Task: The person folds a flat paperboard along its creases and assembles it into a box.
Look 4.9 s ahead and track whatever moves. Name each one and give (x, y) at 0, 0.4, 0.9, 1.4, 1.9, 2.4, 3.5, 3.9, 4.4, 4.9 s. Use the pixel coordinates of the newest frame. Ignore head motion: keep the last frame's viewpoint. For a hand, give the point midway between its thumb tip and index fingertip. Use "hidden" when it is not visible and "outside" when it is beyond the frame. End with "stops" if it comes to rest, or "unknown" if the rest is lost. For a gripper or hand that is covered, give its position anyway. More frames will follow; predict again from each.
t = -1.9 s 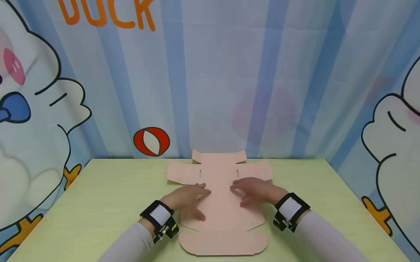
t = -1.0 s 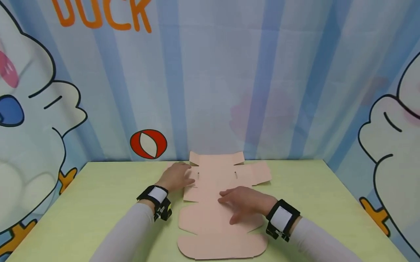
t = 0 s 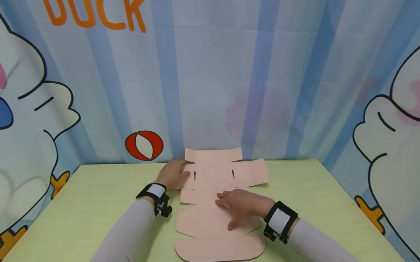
left hand: (190, 166) (187, 162) (187, 162) (187, 166) (188, 170) (188, 171) (184, 176) (184, 176) (184, 176) (188, 171)

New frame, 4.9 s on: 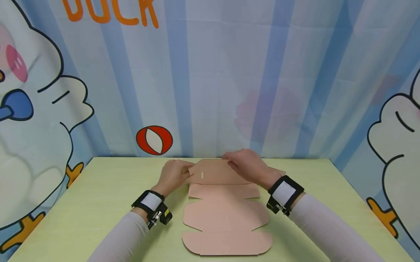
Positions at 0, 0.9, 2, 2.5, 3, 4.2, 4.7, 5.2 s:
left hand: (196, 167) (197, 167) (196, 167) (194, 164) (203, 170) (205, 173) stops
right hand: (224, 159) (225, 172) (225, 175) stops

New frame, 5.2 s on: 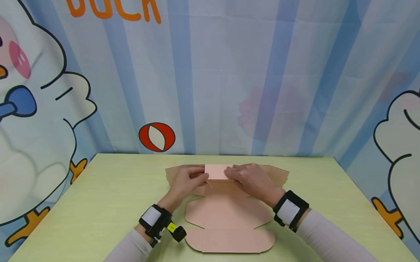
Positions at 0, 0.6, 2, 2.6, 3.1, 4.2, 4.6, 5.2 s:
left hand: (210, 169) (209, 168) (195, 174) (193, 181) (194, 182) (202, 178) (204, 178) (206, 179)

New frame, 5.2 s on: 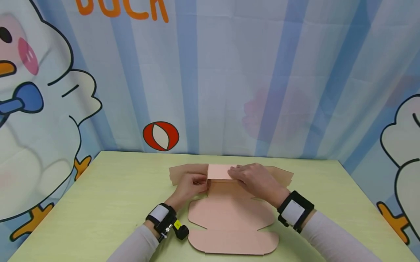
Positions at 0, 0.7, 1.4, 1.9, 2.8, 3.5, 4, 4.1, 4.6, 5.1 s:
left hand: (209, 179) (215, 185) (216, 185) (214, 185) (206, 181) (202, 159) (201, 160) (200, 161) (193, 165) (192, 166)

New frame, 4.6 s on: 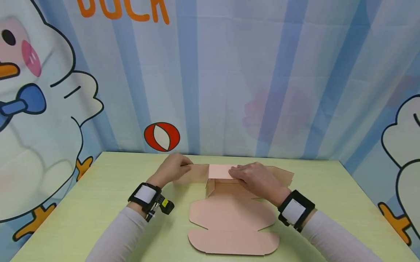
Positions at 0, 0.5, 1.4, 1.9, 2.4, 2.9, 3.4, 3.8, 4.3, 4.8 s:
left hand: (193, 166) (193, 166) (194, 169) (198, 175) (202, 177) (207, 178) (208, 177) (209, 179) (212, 172) (214, 170)

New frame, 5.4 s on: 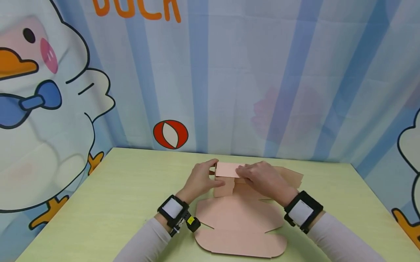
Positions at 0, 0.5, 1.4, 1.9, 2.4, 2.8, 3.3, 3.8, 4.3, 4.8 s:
pink paperboard box blank: (240, 207) (240, 207) (240, 207) (240, 207) (239, 207) (239, 207) (239, 207) (239, 207) (233, 204) (232, 203)

